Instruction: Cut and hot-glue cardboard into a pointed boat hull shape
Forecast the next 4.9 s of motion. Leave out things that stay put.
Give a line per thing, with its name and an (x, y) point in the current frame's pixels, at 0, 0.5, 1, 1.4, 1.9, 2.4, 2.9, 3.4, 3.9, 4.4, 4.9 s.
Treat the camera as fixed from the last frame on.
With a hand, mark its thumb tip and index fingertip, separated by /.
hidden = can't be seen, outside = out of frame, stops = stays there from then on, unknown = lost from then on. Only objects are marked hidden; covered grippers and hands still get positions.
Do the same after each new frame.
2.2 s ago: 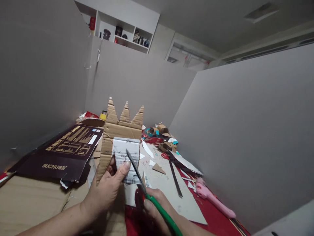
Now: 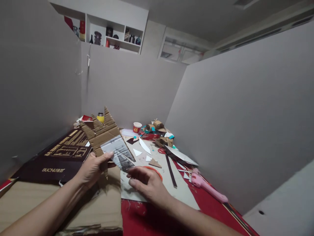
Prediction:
spiked cardboard piece with white label: (108, 142) (118, 151) (119, 153) (120, 154) (119, 151) (121, 152) (109, 142) (106, 142) (104, 141) (107, 144) (104, 143)
scissors with green and orange handles: (145, 171) (145, 171) (145, 171) (145, 171) (145, 171) (145, 171) (137, 174) (137, 179) (158, 185) (151, 178) (146, 179)
left hand: (116, 152)/(115, 148) (123, 159)/(122, 153) (124, 160)/(123, 154) (124, 160)/(124, 153) (123, 158)/(124, 149) (123, 163)/(126, 152) (111, 151)/(113, 146) (110, 151)/(111, 146) (105, 149)/(109, 141) (108, 153)/(113, 143) (107, 150)/(110, 140)
right hand: (129, 179)/(128, 175) (133, 173)/(134, 190) (132, 176)/(134, 191) (131, 181)/(135, 195) (131, 181)/(129, 191) (134, 177)/(127, 178) (153, 181)/(146, 179) (154, 192)/(151, 187) (159, 194)/(162, 190) (152, 189)/(152, 177) (146, 189)/(150, 184)

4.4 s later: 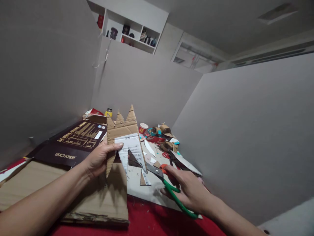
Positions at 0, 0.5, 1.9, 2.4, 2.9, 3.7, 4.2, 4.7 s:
spiked cardboard piece with white label: (124, 138) (121, 136) (123, 137) (124, 138) (127, 142) (132, 150) (129, 146) (130, 147)
scissors with green and orange handles: (163, 176) (159, 177) (159, 186) (159, 187) (162, 192) (168, 205) (164, 201) (163, 201)
left hand: (124, 146)/(129, 138) (125, 143)/(126, 134) (129, 147)/(128, 143) (128, 148)/(131, 140) (129, 150)/(133, 144) (130, 155)/(135, 146) (129, 153)/(134, 145) (128, 152)/(134, 145)
right hand: (161, 188)/(162, 176) (156, 186)/(160, 183) (155, 196)/(166, 202) (158, 199)/(160, 202) (163, 207)/(158, 196) (167, 218)/(170, 223) (165, 215)/(157, 204) (161, 212)/(166, 221)

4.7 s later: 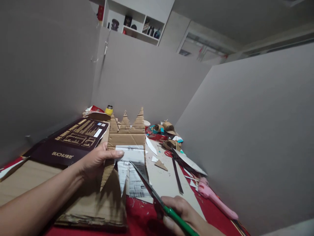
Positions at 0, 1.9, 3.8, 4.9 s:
spiked cardboard piece with white label: (127, 147) (127, 145) (121, 139) (116, 133)
scissors with green and orange handles: (163, 206) (174, 211) (161, 215) hidden
left hand: (125, 153)/(132, 145) (125, 155)/(131, 148) (121, 147)/(125, 137) (119, 139)/(120, 135)
right hand: (161, 218)/(165, 226) (180, 211)/outside (174, 232)/outside unknown

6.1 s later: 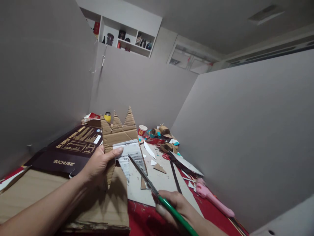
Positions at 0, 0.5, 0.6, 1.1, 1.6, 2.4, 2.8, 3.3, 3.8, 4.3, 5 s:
spiked cardboard piece with white label: (121, 144) (120, 143) (120, 142) (118, 141) (119, 139) (121, 143) (122, 160) (114, 174) (114, 179) (115, 177) (114, 184)
scissors with green and orange handles: (158, 195) (156, 196) (156, 195) (152, 191) (153, 192) (157, 187) (160, 194) (156, 201) (160, 203) (164, 201) (167, 208)
left hand: (125, 148)/(126, 140) (125, 148)/(125, 142) (125, 148)/(124, 140) (125, 147)/(124, 138) (125, 148)/(123, 138) (113, 135)/(114, 131) (125, 154)/(125, 130) (124, 169)/(121, 162) (125, 172)/(120, 166) (126, 171)/(120, 164) (128, 178)/(122, 172)
right hand: (154, 204)/(165, 214) (156, 209)/(151, 199) (154, 208)/(153, 206) (148, 200)/(155, 205) (148, 200)/(156, 206) (154, 193)/(161, 199) (159, 200)/(162, 204) (156, 208)/(161, 209) (161, 217)/(168, 216) (166, 215)/(169, 212) (169, 220)/(177, 226)

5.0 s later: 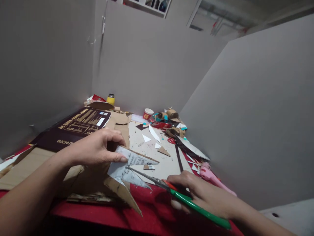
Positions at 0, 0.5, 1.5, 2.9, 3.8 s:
spiked cardboard piece with white label: (113, 165) (111, 168) (120, 143) (135, 147) (128, 155)
scissors with green and orange handles: (168, 187) (168, 190) (168, 155) stops
left hand: (128, 160)/(122, 154) (127, 162)/(123, 157) (124, 138)/(122, 140) (116, 166)/(129, 161) (119, 173)/(125, 172)
right hand: (169, 199)/(177, 205) (171, 202)/(181, 210) (174, 163)/(171, 156) (151, 152)/(147, 152) (142, 170)/(135, 165)

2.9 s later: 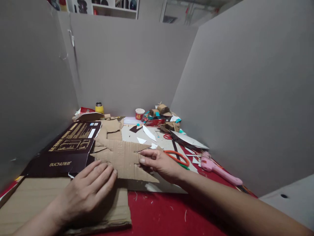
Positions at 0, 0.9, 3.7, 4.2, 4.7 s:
spiked cardboard piece with white label: (123, 159) (120, 167) (123, 165) (118, 160) (124, 157)
left hand: (104, 186)/(118, 176) (110, 191)/(119, 187) unknown
right hand: (139, 161)/(137, 160) (136, 180)/(129, 176) (130, 174)/(130, 177) (132, 164)/(133, 168) (143, 170)/(141, 170)

